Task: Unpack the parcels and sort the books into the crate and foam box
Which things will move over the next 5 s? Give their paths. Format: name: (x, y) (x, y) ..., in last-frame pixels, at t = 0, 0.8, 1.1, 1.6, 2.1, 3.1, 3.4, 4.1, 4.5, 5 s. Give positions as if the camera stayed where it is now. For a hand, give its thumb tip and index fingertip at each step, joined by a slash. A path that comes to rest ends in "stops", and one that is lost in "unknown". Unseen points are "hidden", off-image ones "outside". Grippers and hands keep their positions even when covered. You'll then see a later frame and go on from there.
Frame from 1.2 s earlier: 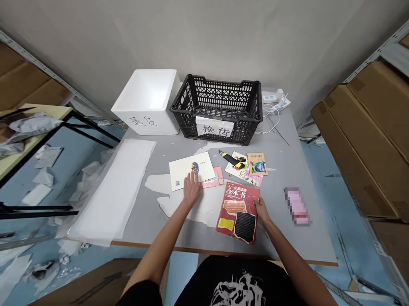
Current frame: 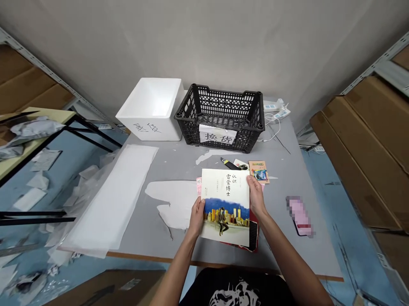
large red book: (253, 231) (253, 231) (253, 231) (253, 231) (253, 231) (253, 231) (253, 231) (240, 222) (240, 222) (240, 226)
white book with city skyline cover: (225, 207) (224, 204) (221, 199) (218, 183) (224, 185) (237, 186) (262, 190) (175, 212) stops
left hand: (206, 199)/(209, 195) (204, 196)/(208, 190) (203, 189)/(205, 189) (203, 183)/(208, 185) (210, 185)/(216, 186) (244, 206)/(248, 199) (251, 214)/(251, 210) (157, 213)/(159, 212) (227, 224)/(223, 218) (223, 218)/(223, 218)
right hand: (247, 177)/(243, 179) (244, 174)/(237, 178) (240, 169)/(233, 172) (234, 191)/(230, 203) (243, 185)/(244, 194) (244, 200)/(241, 199) (258, 199)/(252, 198) (245, 220)/(260, 214) (249, 216)/(254, 215) (253, 216)/(253, 214)

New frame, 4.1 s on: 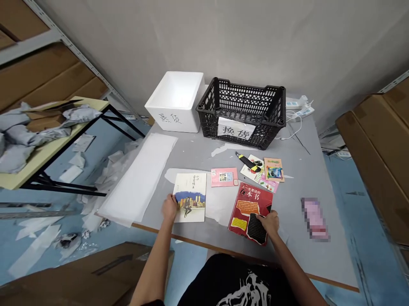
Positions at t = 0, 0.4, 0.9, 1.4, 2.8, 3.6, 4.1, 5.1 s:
large red book: (251, 212) (252, 212) (252, 215) (192, 198) (169, 180) stops
small blue picture book with pink back: (224, 177) (224, 177) (224, 177) (224, 177) (224, 177) (232, 171) (241, 180) (241, 177)
left hand: (174, 195)/(175, 195) (237, 214)/(234, 208) (234, 207)/(234, 208) (178, 199)/(177, 196) (190, 175)/(192, 169) (221, 169)/(225, 171) (231, 177)/(233, 180) (233, 177)/(233, 181)
right hand: (255, 213)/(271, 211) (260, 210)/(264, 210) (265, 209)/(265, 207) (203, 193)/(204, 190) (228, 195)/(226, 191) (246, 173)/(241, 173) (255, 167)/(252, 168) (248, 191)/(243, 199)

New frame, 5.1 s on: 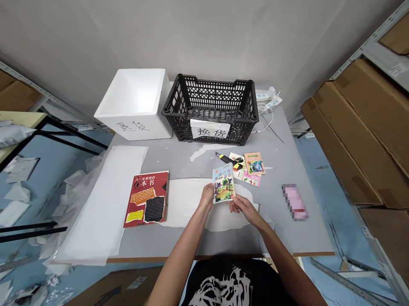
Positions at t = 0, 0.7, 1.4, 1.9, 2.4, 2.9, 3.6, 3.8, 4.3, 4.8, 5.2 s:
small blue picture book with pink back: (223, 184) (244, 203) (241, 202) (241, 202) (241, 202) (241, 202) (241, 202) (241, 202) hidden hidden hidden
small orange book: (254, 163) (254, 163) (254, 162) (253, 162) (256, 164) (271, 171) (259, 193) (249, 197) (244, 204) (244, 202) (246, 206)
left hand: (216, 182)/(217, 187) (235, 204)/(236, 203) (232, 196)/(230, 194) (234, 184)/(235, 183) (237, 169)/(237, 165) (248, 176)/(252, 172) (237, 173)/(240, 175) (232, 181)/(236, 183) (232, 206)/(233, 199) (231, 204)/(228, 195) (228, 198)/(225, 190)
right hand: (233, 197)/(229, 205) (253, 207)/(252, 211) (259, 168)/(265, 165) (254, 164)/(262, 161) (261, 165)/(261, 163) (270, 179)/(271, 176) (266, 173)/(264, 182) (253, 188)/(252, 195) (247, 206)/(247, 200) (246, 203)/(246, 199) (257, 180)/(263, 178)

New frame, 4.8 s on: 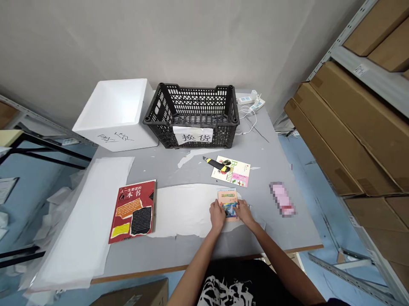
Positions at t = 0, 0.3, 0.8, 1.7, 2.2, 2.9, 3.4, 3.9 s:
cream and pink book: (231, 172) (232, 170) (232, 168) (244, 177) (208, 207) (190, 223) (204, 218) (209, 220)
left hand: (220, 208)/(218, 200) (218, 202)/(214, 194) (222, 196)/(221, 189) (224, 179)/(224, 180) (207, 177)/(209, 174) (201, 172)/(203, 179) (203, 174)/(208, 171) (201, 177)/(211, 178)
right hand: (236, 206)/(236, 201) (245, 181)/(251, 179) (242, 172)/(244, 171) (250, 173)/(251, 170) (232, 179)/(231, 176) (231, 192)/(233, 188) (231, 189)/(232, 187) (239, 172)/(240, 184)

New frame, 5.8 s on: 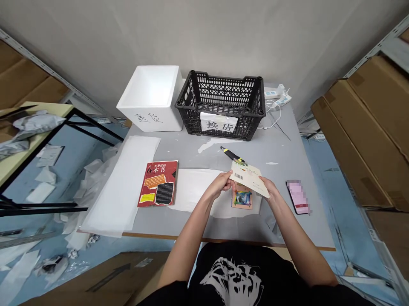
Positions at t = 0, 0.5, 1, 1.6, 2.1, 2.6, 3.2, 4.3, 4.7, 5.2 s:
cream and pink book: (248, 178) (247, 178) (247, 177) (232, 168) (228, 171) (224, 167) (216, 180) (213, 184) stops
black and yellow utility knife: (233, 156) (233, 156) (233, 156) (233, 156) (233, 156) (233, 156) (233, 156) (260, 149) (275, 144) (287, 107)
left hand: (234, 170)/(236, 183) (236, 171)/(231, 184) (227, 174)/(230, 184) (224, 171)/(221, 172) (223, 175)/(223, 177) (218, 172)/(216, 171) (209, 184)/(206, 182) (206, 189)/(201, 191) (205, 189)/(201, 192) (203, 175)/(200, 173)
right hand: (256, 177)/(251, 175) (254, 178)/(250, 176) (259, 175)/(258, 173) (248, 186)/(240, 184) (233, 178)/(233, 184) (234, 182)/(230, 191) (231, 193)/(224, 202) (255, 158)/(254, 163) (264, 159)/(265, 160) (265, 141)/(266, 136)

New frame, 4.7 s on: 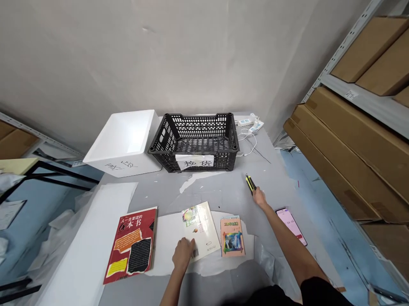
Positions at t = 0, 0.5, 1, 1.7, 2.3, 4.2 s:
cream and pink book: (201, 230) (200, 232) (200, 232) (200, 232) (200, 230) (181, 146)
black and yellow utility knife: (251, 185) (237, 184) stops
black plastic crate: (195, 143) (195, 143) (195, 142) (202, 159) stops
left hand: (192, 239)/(188, 242) (186, 224)/(183, 221) (169, 154)/(173, 156) (173, 184)/(177, 183) unknown
right hand: (250, 189)/(252, 190) (246, 174)/(246, 169) (224, 151)/(221, 152) (240, 173)/(239, 175) (201, 242)/(207, 232) unknown

